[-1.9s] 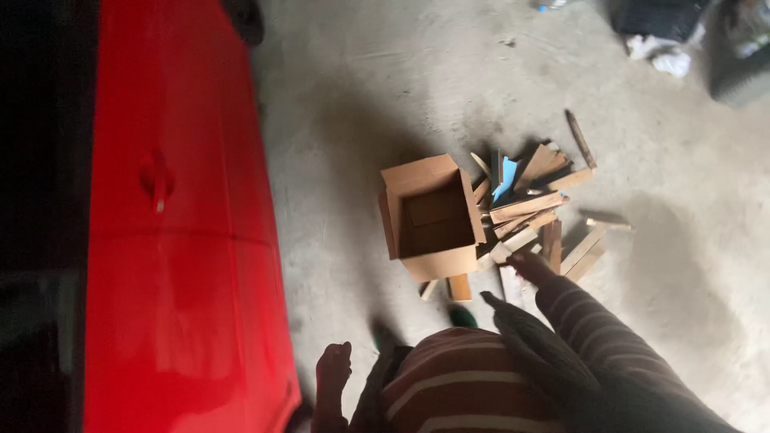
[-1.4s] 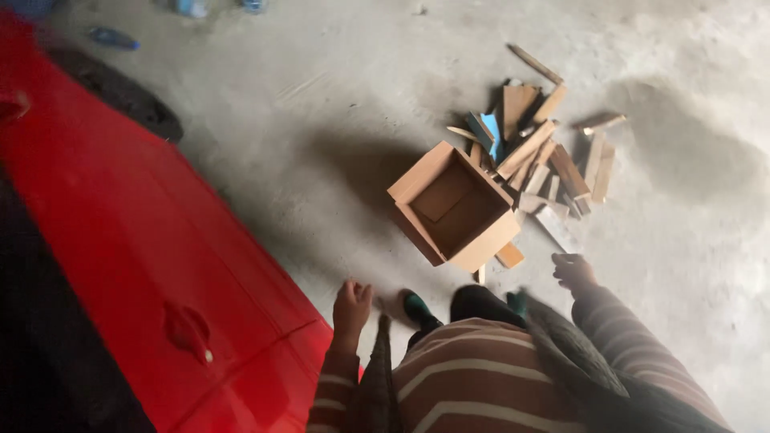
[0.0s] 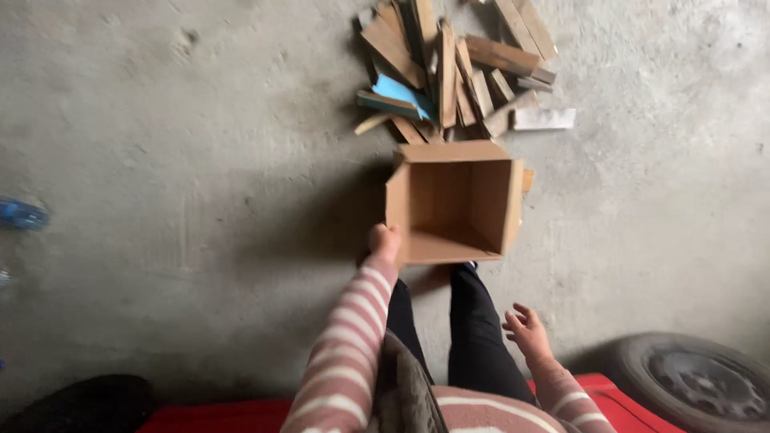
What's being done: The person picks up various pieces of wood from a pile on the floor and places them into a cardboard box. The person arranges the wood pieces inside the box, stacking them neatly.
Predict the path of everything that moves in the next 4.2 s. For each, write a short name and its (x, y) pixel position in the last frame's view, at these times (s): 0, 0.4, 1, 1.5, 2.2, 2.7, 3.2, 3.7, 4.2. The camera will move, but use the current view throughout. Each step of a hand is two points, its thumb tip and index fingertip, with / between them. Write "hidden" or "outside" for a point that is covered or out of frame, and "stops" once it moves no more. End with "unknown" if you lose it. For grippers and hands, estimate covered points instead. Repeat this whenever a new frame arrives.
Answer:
open cardboard box: (455, 204) (388, 209) (327, 146) (352, 101) (320, 55) (301, 49) (294, 56) (307, 57) (313, 55)
wide wooden plank with dark stain: (448, 75) (448, 75) (448, 75) (448, 75) (448, 75) (448, 75) (448, 75) (448, 75) (445, 99)
left hand: (396, 228)/(391, 238) (363, 240)/(367, 248) (244, 192)/(230, 190) (326, 160)/(296, 165) (312, 136)/(303, 135) (310, 116)/(297, 114) (309, 115)/(308, 112) (360, 106)/(358, 104) (345, 114)/(341, 111)
right hand: (507, 314)/(512, 305) (475, 258)/(482, 259) (387, 207)/(384, 209) (389, 170)/(386, 168) (386, 170)/(389, 170) (361, 130)/(370, 115) (337, 108)/(349, 86) (344, 107)/(354, 81) (423, 116)/(427, 118)

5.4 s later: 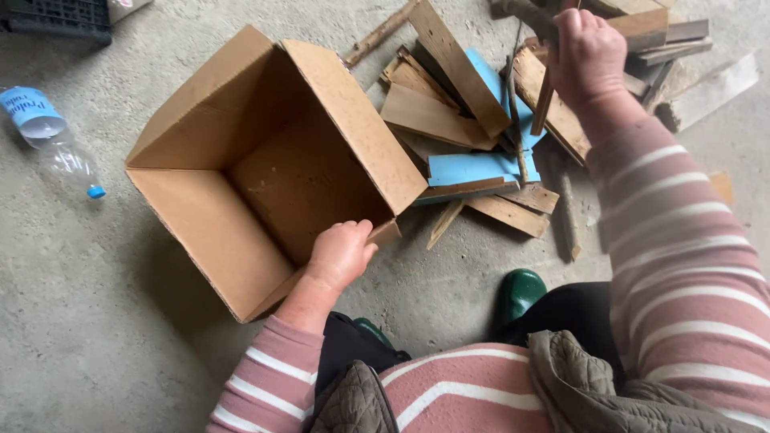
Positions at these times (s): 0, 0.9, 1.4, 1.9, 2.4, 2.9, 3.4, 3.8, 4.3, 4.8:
open cardboard box: (274, 178) (275, 184) (295, 166) stops
blue painted plank with nail holes: (464, 191) (529, 144) (318, 156) (327, 200) (317, 207) (348, 209) stops
orange-brown plank: (721, 189) (721, 189) (721, 189) (721, 189) (721, 189) (721, 189) (671, 205) (716, 188) (372, 132) (321, 179)
dark forked branch: (529, 17) (491, 15) stops
wide wooden plank with dark stain: (551, 75) (514, 37) stops
left hand: (379, 250)/(366, 238) (379, 260)/(358, 243) (331, 197)/(316, 161) (307, 196)/(310, 192) (301, 201)/(295, 194) (374, 197)/(370, 160) (415, 225)/(414, 192) (401, 211)/(384, 154) (353, 207)/(308, 135) (317, 212)/(292, 160)
right hand: (559, 45)/(565, 30) (553, 131)/(540, 117) (373, 189)/(353, 163) (429, 158)/(422, 140) (498, 107)/(498, 97) (696, 197)/(690, 202) (619, 202)/(674, 230) (689, 190)/(685, 194) (443, 161)/(409, 103) (361, 191)/(306, 137)

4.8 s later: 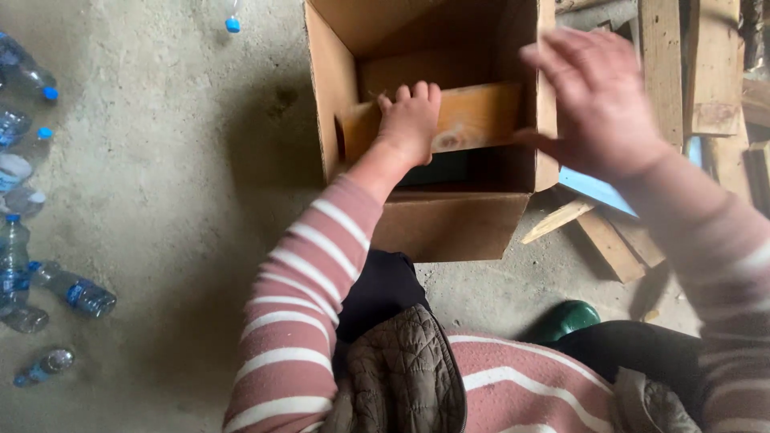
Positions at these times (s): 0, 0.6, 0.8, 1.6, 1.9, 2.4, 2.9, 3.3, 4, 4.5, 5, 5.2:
orange-brown plank: (433, 120) (422, 124) (442, 121) (384, 127) stops
short pale wood strip: hidden hidden hidden (767, 381) (764, 386) (732, 94) (511, 123) (442, 108) (457, 93) stops
flat pointed wood piece: (556, 220) (556, 220) (556, 220) (556, 220) (556, 220) (556, 220) (556, 220) (556, 220) (544, 197) (640, 155) (563, 55) (451, 88)
left hand: (425, 149)/(433, 85) (438, 135)/(425, 102) (427, 134)/(424, 129) (536, 209)/(553, 170) (530, 211)/(544, 172) (562, 177)/(615, 107) (474, 116)/(481, 115) (427, 106)/(430, 107) (489, 143)/(491, 110) (531, 153)/(539, 120) (502, 92)/(525, 48) (412, 98)/(422, 90)
right hand: (518, 148)/(521, 60) (689, 194)/(731, 142) (756, 248)/outside (749, 347)/(730, 356) (739, 358)/(732, 356) (725, 189)/(748, 159) (578, 150)/(576, 109) (620, 136)/(612, 124) (571, 209)/(564, 175) (661, 154)/(650, 143) (645, 90)/(628, 62) (668, 86)/(653, 90)

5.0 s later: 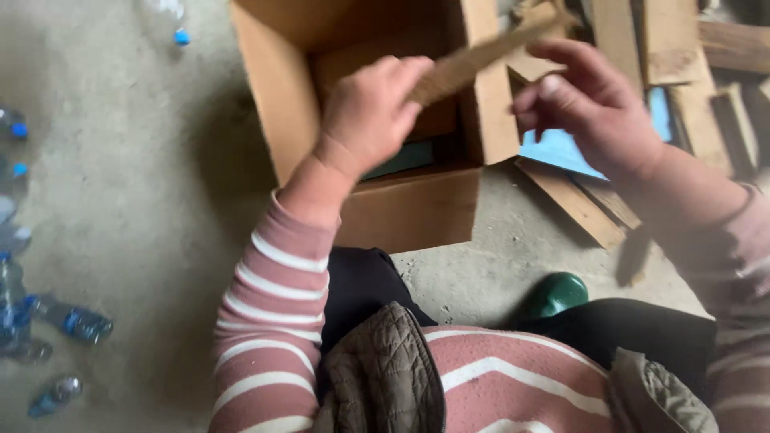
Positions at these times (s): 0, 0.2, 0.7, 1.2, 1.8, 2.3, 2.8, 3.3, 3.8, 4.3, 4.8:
flat pointed wood piece: (481, 58) (396, 98) (407, 159) stops
thin brown twig: (639, 147) (639, 147) (639, 147) (647, 123) (613, 143) (409, 63) hidden hidden hidden hidden hidden
round stick with sharpened tip: (634, 256) (634, 256) (634, 256) (634, 256) (634, 256) (634, 256) (634, 256) (634, 256) (672, 224) (444, 90) (384, 65)
left hand: (418, 105)/(428, 61) (351, 116)/(360, 106) (394, 132)/(393, 94) (463, 171)/(472, 137) (507, 162)/(531, 117) (379, 79)/(393, 73) (362, 90)/(364, 94) (438, 133)/(435, 101) (486, 142)/(501, 94) (484, 90)/(510, 31) (367, 64)/(372, 55)
right hand: (545, 89)/(528, 63) (580, 78)/(569, 83) outside (628, 157)/(640, 155) (662, 205)/(655, 186) (539, 101)/(536, 57) (567, 132)/(560, 123) (662, 208)/(681, 205) (658, 250)/(678, 239) (522, 109)/(520, 68) (530, 85)/(535, 55)

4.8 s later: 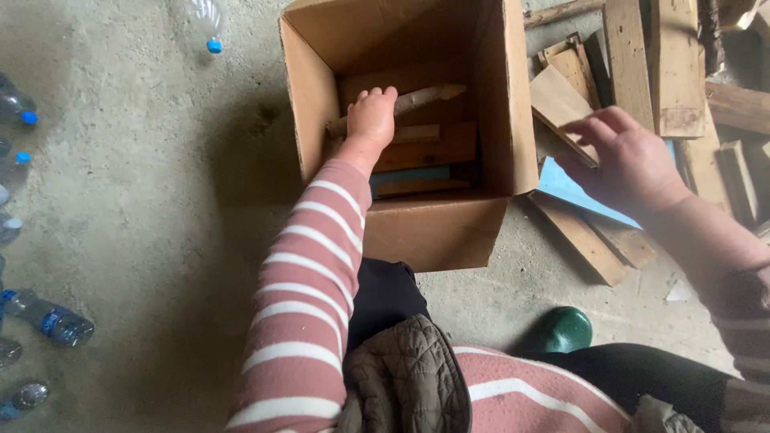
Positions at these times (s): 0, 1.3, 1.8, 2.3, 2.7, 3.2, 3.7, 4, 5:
open cardboard box: (409, 123) (409, 123) (409, 123) (409, 123) (409, 123) (409, 123) (409, 123) (409, 123) (389, 114)
dark forked branch: (713, 38) (721, 48) (721, 40) outside (756, 79) (417, 117) (387, 112) (379, 100) (390, 108)
wide wooden plank with dark stain: (680, 66) (680, 66) (696, 83) (696, 96) (701, 93) (678, 89) stops
left hand: (386, 108)/(392, 100) (502, 252)/(511, 195) (510, 243)/(514, 191) (517, 239)/(530, 190) (540, 213)/(543, 159) (369, 149)/(367, 127) (367, 131)/(375, 113) (375, 128)/(380, 118) (427, 223)/(430, 220)
right hand: (560, 156)/(566, 127) (709, 63)/(747, 46) (716, 38)/(738, 29) outside outside (516, 173)/(505, 138) (541, 228)/(529, 204) (583, 225)/(578, 208) (530, 77)/(540, 48)

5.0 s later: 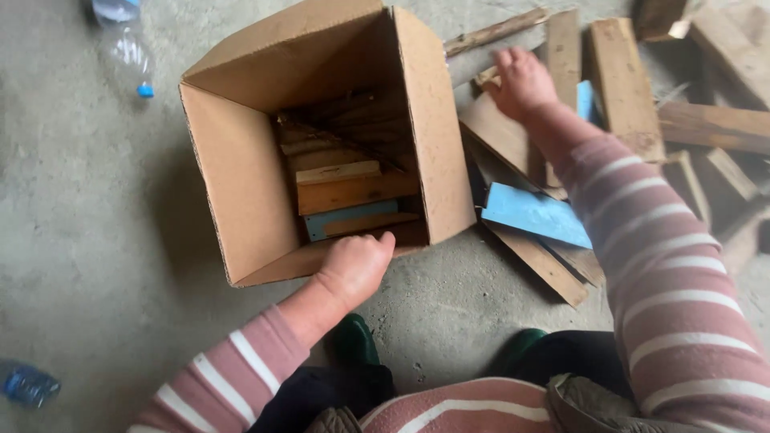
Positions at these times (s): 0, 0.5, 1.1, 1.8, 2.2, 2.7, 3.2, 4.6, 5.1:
open cardboard box: (327, 144) (332, 144) (331, 161) (347, 195) stops
long round stick: (496, 32) (484, 44) (535, 21) (349, 145) (330, 141) (333, 142) stops
long narrow wooden plank: (562, 72) (562, 72) (562, 72) (562, 72) (562, 72) (562, 72) (564, 110) (380, 155) (388, 178)
left hand: (376, 254)/(379, 250) (386, 257)/(388, 251) (399, 278)/(397, 269) (304, 165)/(308, 150) (309, 149)/(313, 144) (354, 198)/(346, 166) (415, 315)/(431, 272) (341, 205)/(337, 169) (360, 213)/(354, 184)
right hand: (486, 86)/(494, 56) (500, 46)/(503, 22) outside (417, 191)/(404, 148) (507, 228)/(500, 195) (569, 279)/(563, 270) (566, 164)/(614, 134) (489, 215)/(497, 168) (508, 249)/(503, 209)

